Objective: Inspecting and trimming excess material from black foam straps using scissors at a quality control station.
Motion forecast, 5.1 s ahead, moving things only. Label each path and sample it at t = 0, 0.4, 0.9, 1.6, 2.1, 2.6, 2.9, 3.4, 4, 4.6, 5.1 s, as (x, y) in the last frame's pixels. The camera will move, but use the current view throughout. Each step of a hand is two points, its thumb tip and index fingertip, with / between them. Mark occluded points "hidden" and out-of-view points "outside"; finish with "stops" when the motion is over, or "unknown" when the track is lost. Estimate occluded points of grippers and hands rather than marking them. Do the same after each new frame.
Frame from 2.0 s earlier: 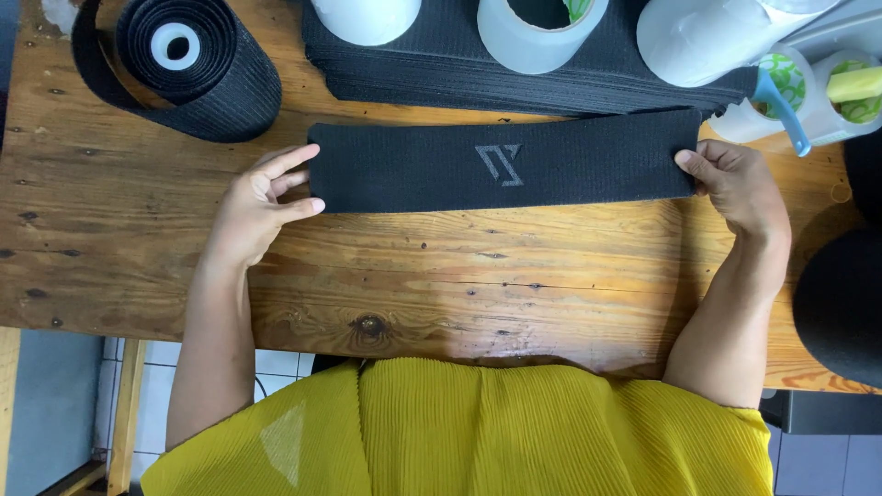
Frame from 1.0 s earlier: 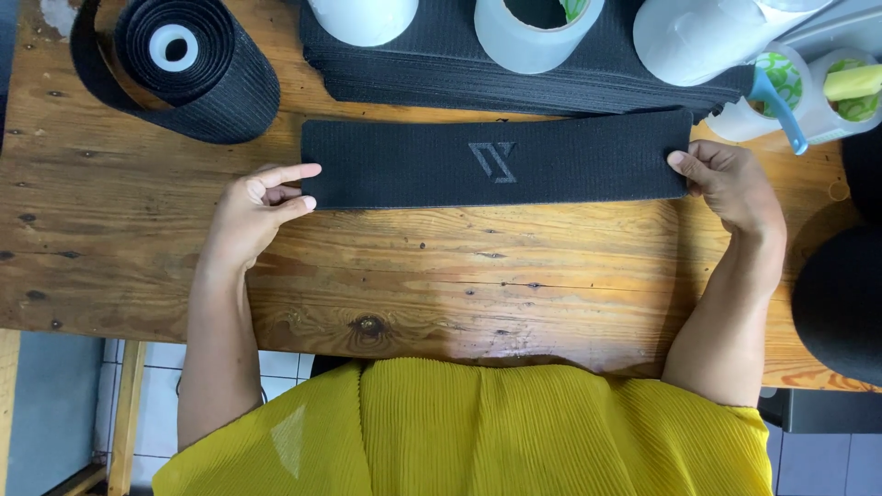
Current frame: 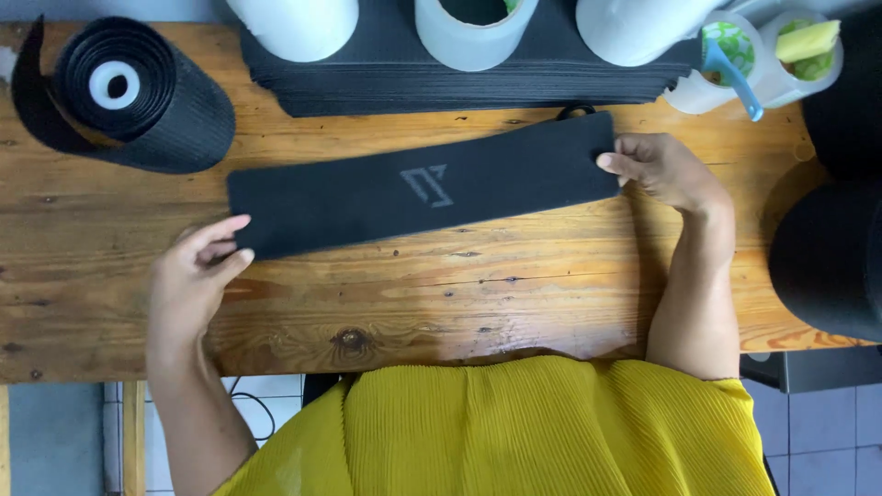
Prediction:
black foam strap with logo: (426, 187) (388, 213) stops
left hand: (250, 254)/(244, 217) (212, 296)/(208, 254) (479, 163)/(487, 121) (543, 124)/(553, 127) (546, 124)/(554, 128) (545, 123)/(551, 128) (547, 123)/(552, 129) (547, 129)/(555, 123) (538, 127)/(550, 120) (537, 129)/(548, 118) (543, 124)/(546, 122)
right hand: (600, 159)/(626, 176) (560, 175)/(594, 190) (555, 179)/(569, 195) (554, 176)/(575, 194) (559, 174)/(577, 192) (554, 176)/(573, 191) (557, 175)/(576, 192) stops

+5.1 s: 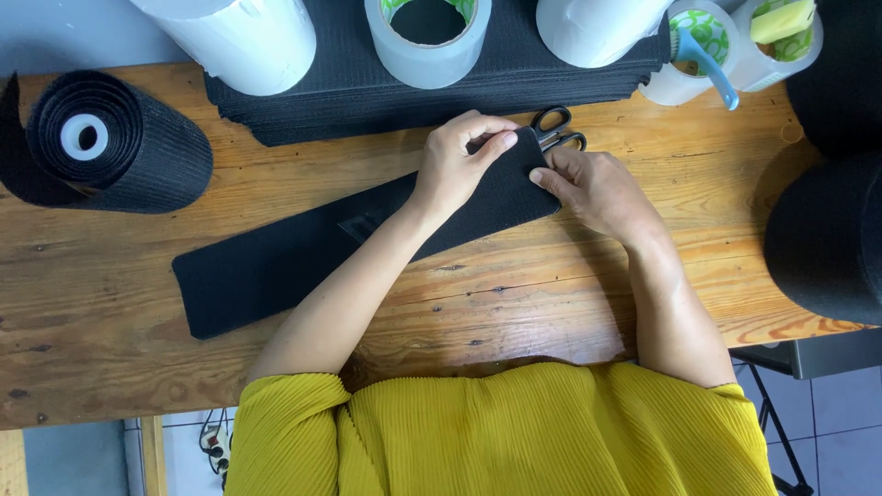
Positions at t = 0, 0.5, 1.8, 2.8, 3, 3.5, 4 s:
black-handled scissors: (544, 139) (544, 139) (544, 139) (538, 146) (538, 145) (578, 151) (565, 152)
left hand: (514, 131)/(517, 129) (514, 130)/(517, 131) (502, 131)/(508, 127) (498, 142)/(502, 137) (501, 143)/(505, 139) (508, 154)/(507, 143) (516, 168)/(518, 157)
right hand: (538, 174)/(559, 192) (537, 173)/(558, 191) (542, 183)/(554, 212) (563, 150)/(557, 129) (569, 155)/(562, 131) (603, 172)/(611, 160) (591, 196)/(605, 155)

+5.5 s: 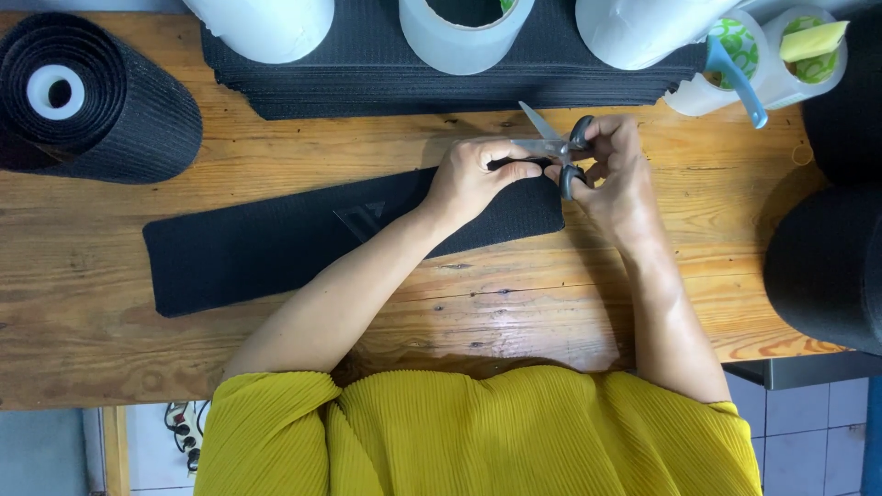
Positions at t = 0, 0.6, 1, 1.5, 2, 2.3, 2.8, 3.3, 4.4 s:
black-handled scissors: (562, 149) (568, 143) (591, 174) stops
left hand: (545, 170)/(538, 161) (529, 164)/(537, 157) stops
right hand: (550, 171)/(590, 137) (557, 173)/(592, 137) (606, 220)/(638, 176) (613, 210)/(636, 176) (615, 209)/(634, 172) (607, 208)/(636, 170) (605, 207)/(634, 166) (615, 203)/(639, 170) (615, 209)/(641, 169)

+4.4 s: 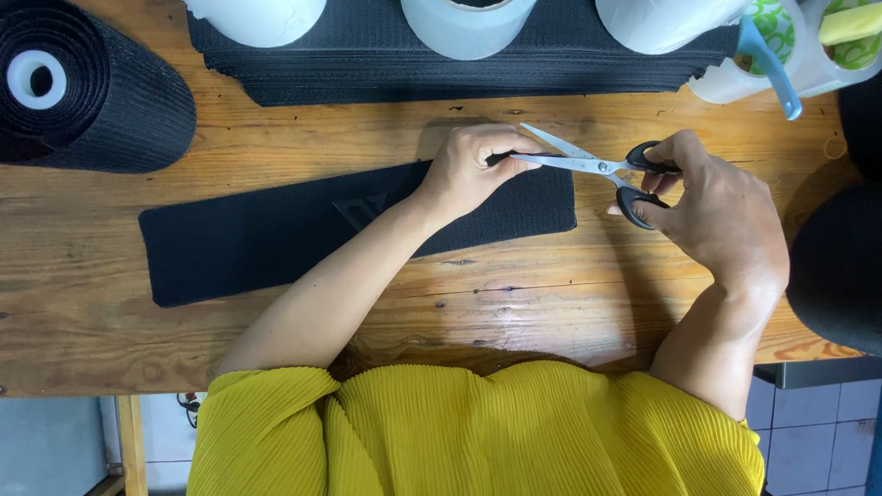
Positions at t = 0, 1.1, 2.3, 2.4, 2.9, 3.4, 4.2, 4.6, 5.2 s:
right hand: (630, 207)/(660, 165) (631, 198)/(659, 163) (626, 204)/(651, 167) (625, 204)/(651, 169) (632, 199)/(650, 162) (632, 202)/(652, 162) (618, 205)/(652, 163) (632, 192)/(654, 161) (638, 224)/(652, 176)

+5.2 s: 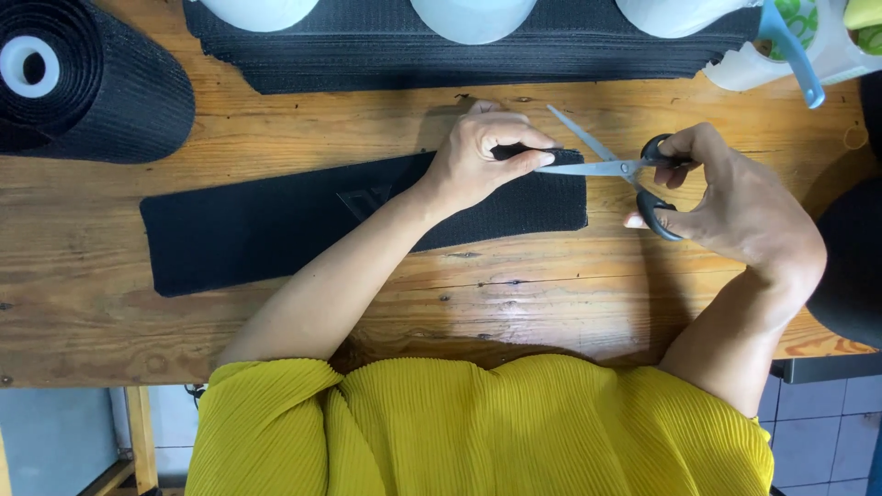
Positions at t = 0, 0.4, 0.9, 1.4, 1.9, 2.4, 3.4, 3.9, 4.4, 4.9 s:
black-handled scissors: (623, 168) (611, 167) (609, 165) (609, 163) (610, 162) (607, 161) (607, 155) (662, 136) (633, 146) (647, 139)
left hand: (552, 160)/(551, 152) (549, 160)/(554, 154) (545, 165)/(554, 155) (549, 161)/(553, 151) (548, 162)/(554, 149) (546, 163)/(554, 152) (551, 159)/(555, 151) (551, 160)/(551, 152) (553, 151)/(569, 135) (552, 149)/(562, 124)
right hand: (650, 216)/(666, 166) (641, 212)/(654, 169) (631, 215)/(652, 167) (623, 212)/(659, 166) (631, 210)/(662, 163) (622, 208)/(658, 160) (636, 190)/(668, 153) (670, 186)/(712, 149) (659, 179)/(680, 140) (656, 112)/(670, 99)

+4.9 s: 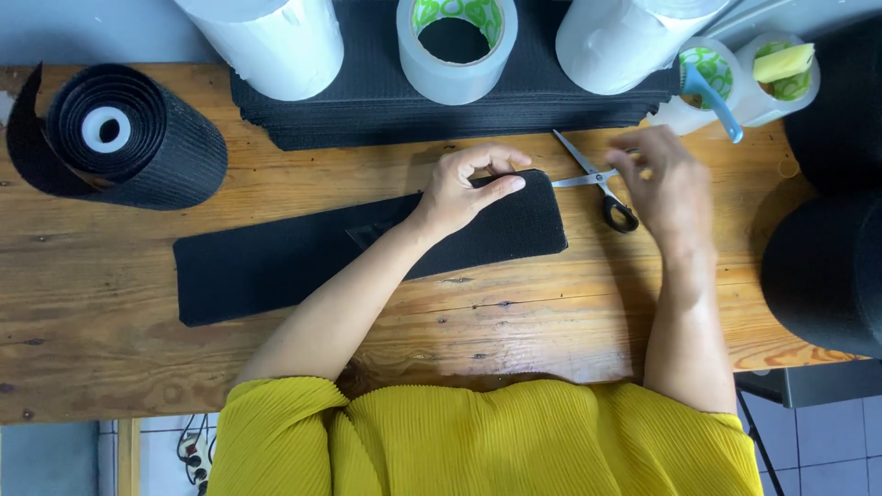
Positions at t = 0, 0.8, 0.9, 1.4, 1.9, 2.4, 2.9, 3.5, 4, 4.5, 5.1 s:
black foam strap with logo: (372, 244) (364, 242) (365, 244) (371, 247) (371, 246) (372, 246) (371, 245) (375, 247) (361, 253) stops
left hand: (522, 181)/(527, 161) (520, 183)/(515, 194) (520, 183)/(517, 185) (526, 181)/(526, 169) (520, 186)/(523, 179) (518, 188)/(525, 185) (523, 186)/(526, 162) (526, 171)/(535, 162) (507, 193)/(511, 188) (501, 186)/(507, 179) (507, 181)/(512, 174)
right hand: (606, 151)/(616, 141) (532, 192)/(540, 182) (535, 191)/(541, 178) (544, 181)/(543, 173) (553, 185)/(548, 190) (552, 185)/(547, 197) (545, 185)/(541, 183) (551, 174)/(547, 182) (558, 175)/(553, 198) (563, 172)/(546, 191) (545, 189)/(544, 197)

